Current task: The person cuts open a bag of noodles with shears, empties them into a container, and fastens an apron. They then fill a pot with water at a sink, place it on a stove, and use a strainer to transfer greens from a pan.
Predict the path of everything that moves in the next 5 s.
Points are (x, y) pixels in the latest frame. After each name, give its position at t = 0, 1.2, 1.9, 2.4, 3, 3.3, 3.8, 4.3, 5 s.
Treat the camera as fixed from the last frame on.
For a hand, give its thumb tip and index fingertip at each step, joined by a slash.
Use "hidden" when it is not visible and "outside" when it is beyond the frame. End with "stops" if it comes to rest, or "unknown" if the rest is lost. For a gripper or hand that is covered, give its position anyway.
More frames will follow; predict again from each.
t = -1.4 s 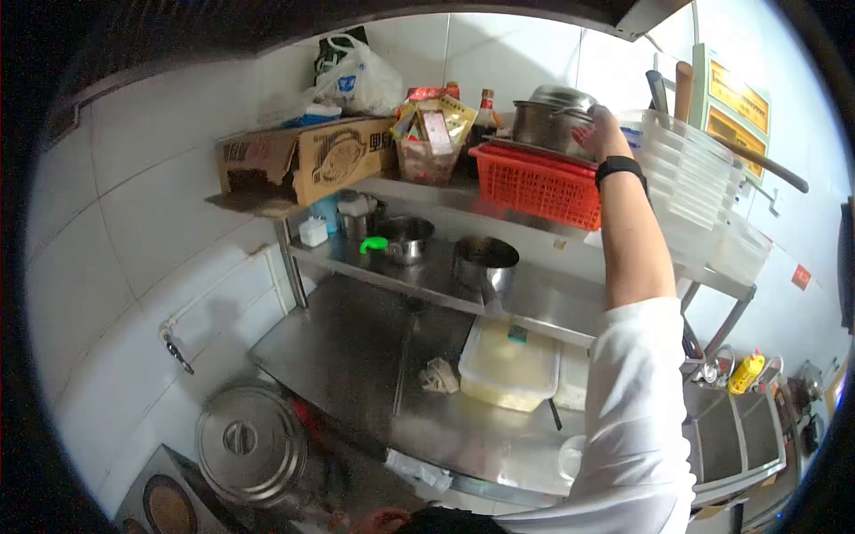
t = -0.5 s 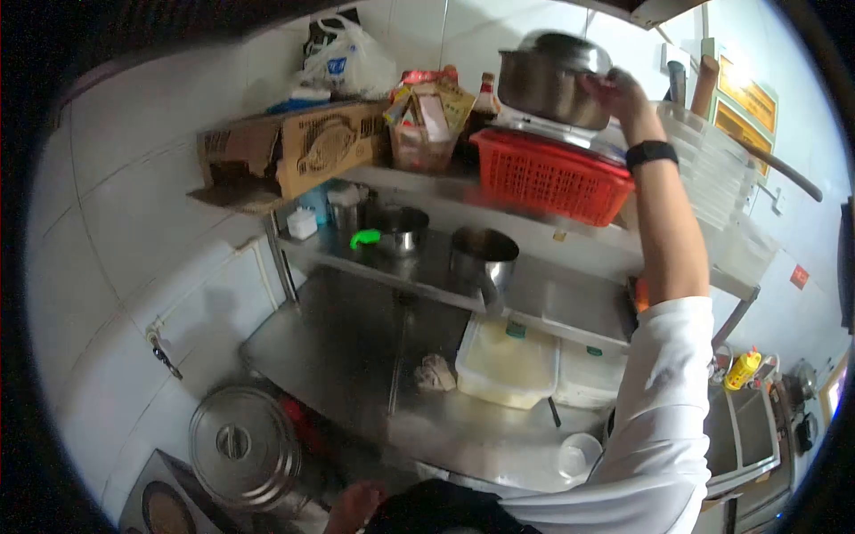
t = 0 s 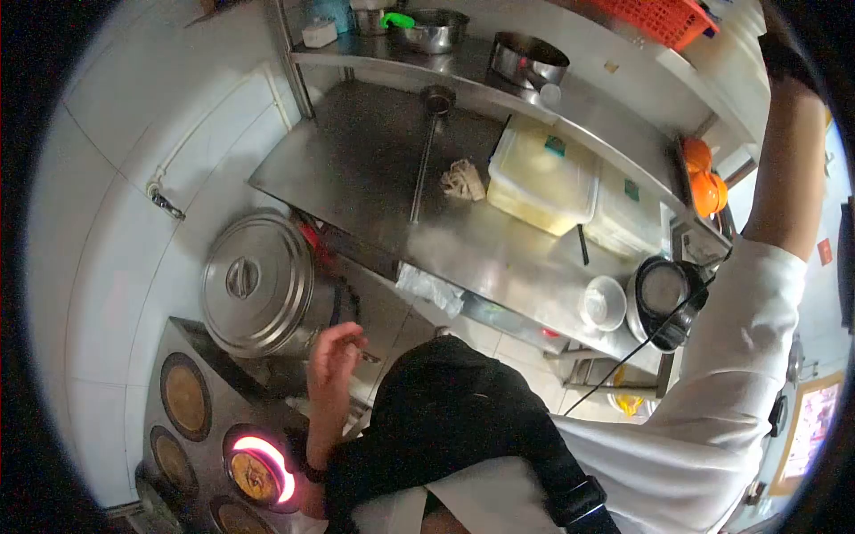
steel two-handled pot: hidden (487, 250) (482, 240) (482, 240) (482, 240) (482, 240) (490, 230) (497, 258) (672, 394)
shallow steel bowl: hidden (490, 238) (541, 229) (614, 163) (618, 117) stops
glass pot lid: hidden hidden (488, 214) (488, 214) (500, 219) (508, 217) (561, 177) stops

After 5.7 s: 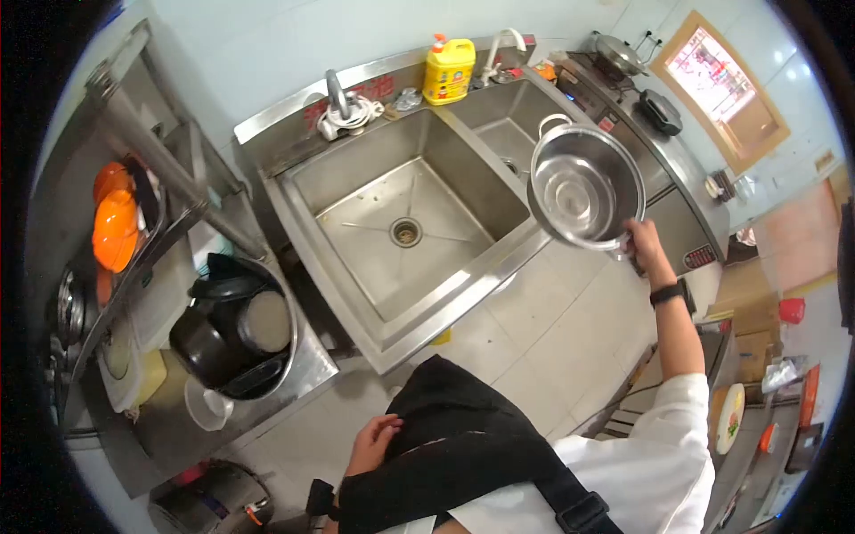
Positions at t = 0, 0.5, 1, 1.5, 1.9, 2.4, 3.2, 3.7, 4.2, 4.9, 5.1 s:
steel two-handled pot: (585, 187) (546, 134) (509, 157) (512, 149) (512, 149) (512, 149) hidden hidden hidden hidden hidden
left hand: (392, 428)/(397, 417) (500, 299)/(497, 300) (535, 252)/(530, 258) (520, 209)/(513, 216) (514, 213)/(510, 216) (520, 216)/(514, 218) (561, 392)/(547, 382) outside outside outside outside
right hand: (626, 224)/(623, 228) (570, 139)/(571, 146) (532, 167)/(533, 172) (503, 76)/(500, 63) (511, 74)/(503, 68) (548, 136)/(543, 135) (539, 332)/(539, 330) (536, 529)/(537, 526) outside outside outside

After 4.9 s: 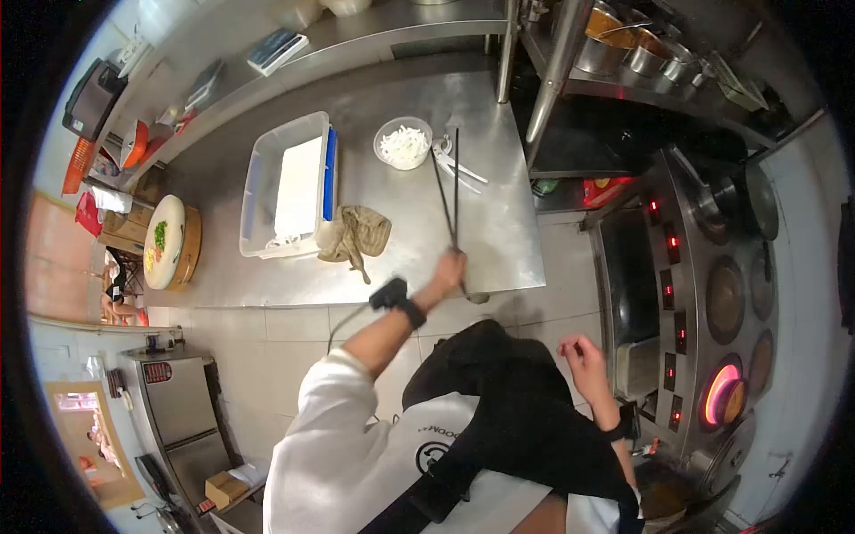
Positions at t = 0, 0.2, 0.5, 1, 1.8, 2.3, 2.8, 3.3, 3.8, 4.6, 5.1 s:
long dark chopsticks: (450, 207) (530, 294) (594, 214) (682, 253) (803, 235) (794, 220) (794, 207) (791, 204) (788, 200) (784, 204) (784, 222)
brown cleaning rag: (354, 235) (354, 235) (351, 233) (469, 254) (407, 220) stops
left hand: (463, 258)/(460, 260) (534, 299)/(538, 302) (397, 233)/(387, 213) (489, 260)/(494, 255) (692, 224)/(691, 224) (688, 178)/(685, 181) (699, 174)/(699, 175) (689, 172)/(690, 177) (704, 166)/(701, 171) stops
right hand: (565, 345)/(563, 341) (536, 259)/(537, 255) (627, 213)/(612, 225) (702, 264)/(691, 271) (809, 242)/(800, 239) (792, 217)/(790, 218) (793, 213)/(790, 217) (799, 224)/(791, 224) (794, 219)/(786, 217) (787, 220)/(783, 218) (795, 251)/(794, 248)

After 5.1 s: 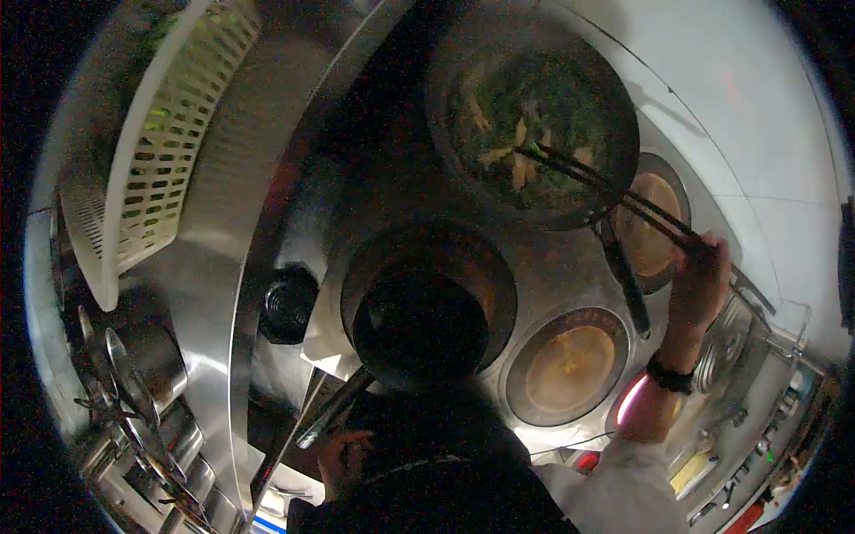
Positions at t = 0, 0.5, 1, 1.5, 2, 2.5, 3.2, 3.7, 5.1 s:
long dark chopsticks: (657, 218) (708, 444) (698, 445) (610, 276) (680, 284) (707, 376) outside outside hidden
left hand: (357, 442)/(365, 436) (358, 449)/(368, 443) (362, 454)/(372, 446) (366, 453)/(375, 446) (366, 460)/(374, 453) (380, 488)/(385, 476) outside outside outside
right hand: (714, 251)/(709, 236) (782, 380)/(778, 361) (779, 378)/(761, 395) (598, 257)/(579, 236) (677, 255)/(666, 234) (731, 360)/(711, 333) outside outside outside

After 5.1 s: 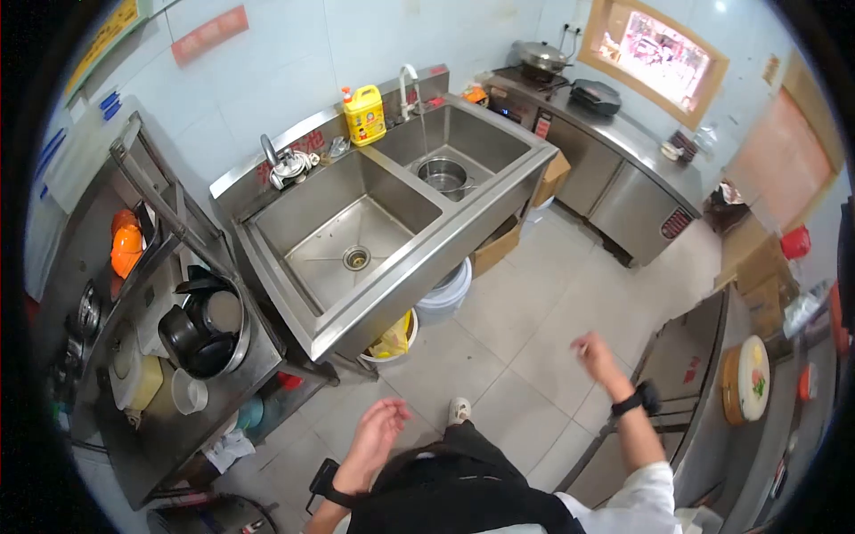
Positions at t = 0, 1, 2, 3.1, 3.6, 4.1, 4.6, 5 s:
white gooseneck faucet: (409, 88) (409, 88) (405, 94) (407, 110) stops
left hand: (392, 408)/(400, 403) (369, 246)/(375, 243) (447, 175)/(449, 175) (454, 166)/(456, 168) stops
right hand: (580, 356)/(575, 347) (475, 144)/(474, 146) (420, 105)/(416, 104) (420, 112)/(416, 113) (418, 111)/(416, 113) (420, 114)/(416, 114) stops

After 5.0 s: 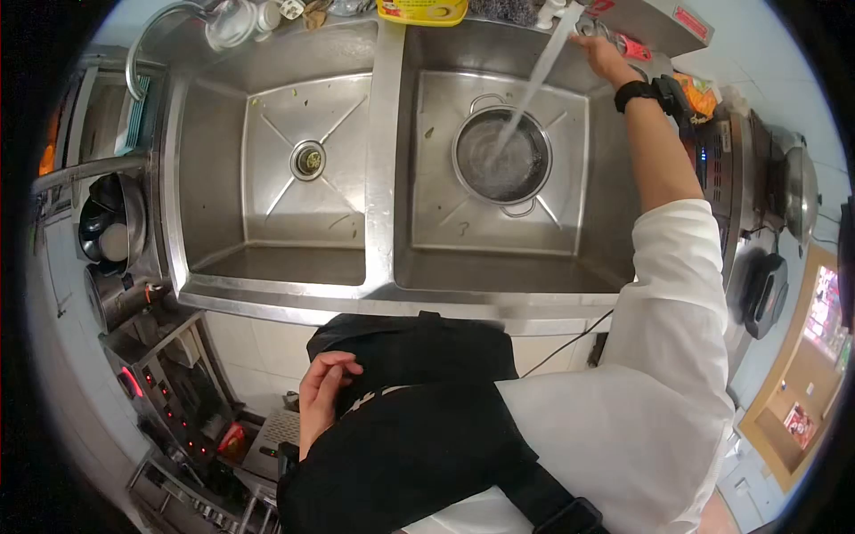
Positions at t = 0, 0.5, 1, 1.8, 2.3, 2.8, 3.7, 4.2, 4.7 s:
steel two-handled pot: (501, 156) (501, 156) (501, 156) (501, 156) (501, 156) (501, 156) (503, 163) (489, 222) (215, 380)
white gooseneck faucet: (554, 13) (554, 13) (554, 13) (557, 17) outside outside outside hidden hidden
left hand: (337, 368)/(350, 359) (339, 366)/(351, 360) (337, 365)/(350, 358) (335, 357)/(347, 350) (334, 350)/(345, 344) (273, 376)/(287, 370) (344, 373)/(355, 368) (287, 406)/(298, 401) (239, 457)/(240, 452)
right hand: (577, 47)/(572, 37) (579, 47)/(574, 41) (588, 52)/(569, 34) (576, 37)/(575, 45) (574, 20)/(575, 24) (555, 169)/(559, 167) (539, 192)/(545, 190) (576, 261)/(585, 247) (237, 419)/(234, 408)

